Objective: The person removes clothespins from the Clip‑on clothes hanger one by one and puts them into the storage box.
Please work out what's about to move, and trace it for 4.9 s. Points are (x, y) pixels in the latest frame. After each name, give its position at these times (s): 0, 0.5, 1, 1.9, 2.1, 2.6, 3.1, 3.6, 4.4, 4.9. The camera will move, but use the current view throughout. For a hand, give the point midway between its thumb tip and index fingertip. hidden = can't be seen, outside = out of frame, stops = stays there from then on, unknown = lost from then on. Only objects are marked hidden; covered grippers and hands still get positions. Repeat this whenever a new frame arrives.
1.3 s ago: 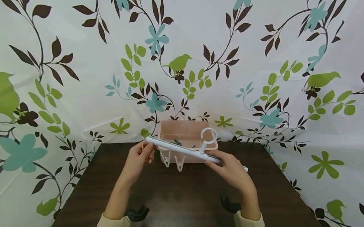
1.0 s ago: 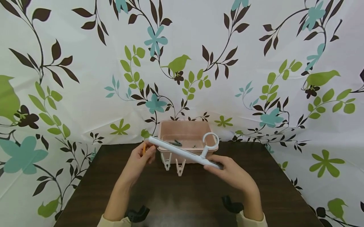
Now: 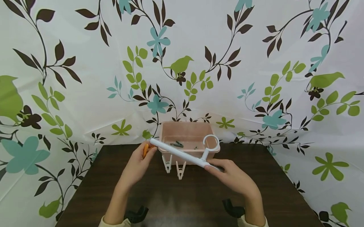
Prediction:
white clip-on clothes hanger: (202, 163) (202, 162) (200, 162) (205, 155) (211, 152) (222, 149) (227, 148) (226, 149) (221, 150) (208, 155)
orange clothespin: (146, 149) (150, 148) (152, 147) (144, 147) (147, 146) (162, 142) (175, 130) (180, 130) hidden hidden
off-white clothespin: (168, 165) (167, 163) (165, 162) (172, 151) (179, 146) (190, 140) (196, 137) (195, 139) (188, 143) (173, 153)
pale pink clothespin: (180, 171) (180, 169) (178, 169) (185, 160) (191, 157) (202, 150) (207, 149) (206, 151) (201, 154) (187, 162)
left hand: (153, 151) (151, 149) (151, 146) (144, 147) (147, 146) (163, 142) (175, 130) (177, 132) (172, 131) (164, 145)
right hand: (202, 168) (202, 168) (200, 170) (204, 162) (211, 158) (222, 156) (228, 154) (228, 155) (223, 157) (209, 160)

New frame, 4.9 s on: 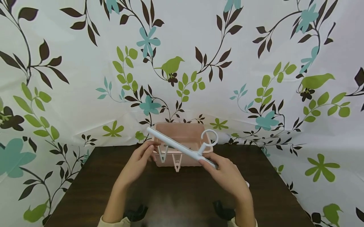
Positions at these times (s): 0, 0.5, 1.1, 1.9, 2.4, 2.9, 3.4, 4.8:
white clip-on clothes hanger: (198, 156) (195, 157) (196, 159) (195, 159) (195, 160) (195, 160) (201, 157) (210, 154)
off-white clothespin: (163, 154) (160, 157) (157, 154) (153, 151) (158, 150) (158, 150) (156, 146) hidden
pale pink clothespin: (177, 163) (174, 165) (175, 166) (174, 166) (175, 167) (175, 167) (181, 163) (190, 159)
left hand: (154, 146) (162, 154) (163, 155) (160, 154) (159, 153) (158, 151) (155, 148) (173, 131)
right hand: (199, 162) (195, 163) (196, 164) (194, 165) (195, 167) (196, 168) (202, 165) (211, 162)

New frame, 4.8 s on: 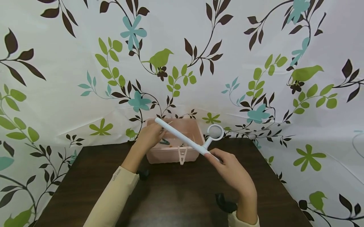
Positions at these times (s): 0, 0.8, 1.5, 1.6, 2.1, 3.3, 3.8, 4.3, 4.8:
white clip-on clothes hanger: (202, 151) (201, 152) (190, 152) (190, 152) (189, 153) (187, 156) stops
pale pink clothespin: (182, 156) (180, 157) (170, 160) (169, 160) (166, 161) (156, 156) (156, 155) (158, 155) (160, 155)
left hand: (165, 128) (159, 133) (167, 156) (168, 156) (172, 159) (169, 158) (163, 161) (160, 163) (164, 159)
right hand: (204, 159) (202, 159) (193, 159) (192, 159) (189, 159) (186, 160) stops

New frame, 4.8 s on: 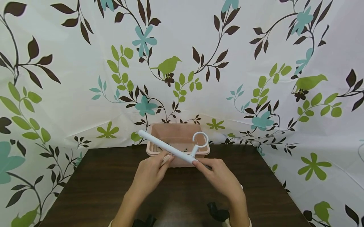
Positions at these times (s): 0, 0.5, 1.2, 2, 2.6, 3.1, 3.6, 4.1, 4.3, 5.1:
white clip-on clothes hanger: (191, 160) (192, 159) (214, 150) (238, 148) (236, 148) (221, 152) (201, 159) (182, 174) (177, 179) (177, 189)
pale pink clothespin: (167, 158) (165, 157) (161, 144) (171, 129) (187, 149) stops
left hand: (170, 162) (168, 160) (163, 148) (172, 127) (165, 133) (161, 141) (155, 143) (173, 172) (169, 182) (157, 196)
right hand: (190, 164) (192, 164) (215, 158) (241, 158) (238, 158) (221, 161) (202, 171) (185, 183) (180, 188) (189, 195)

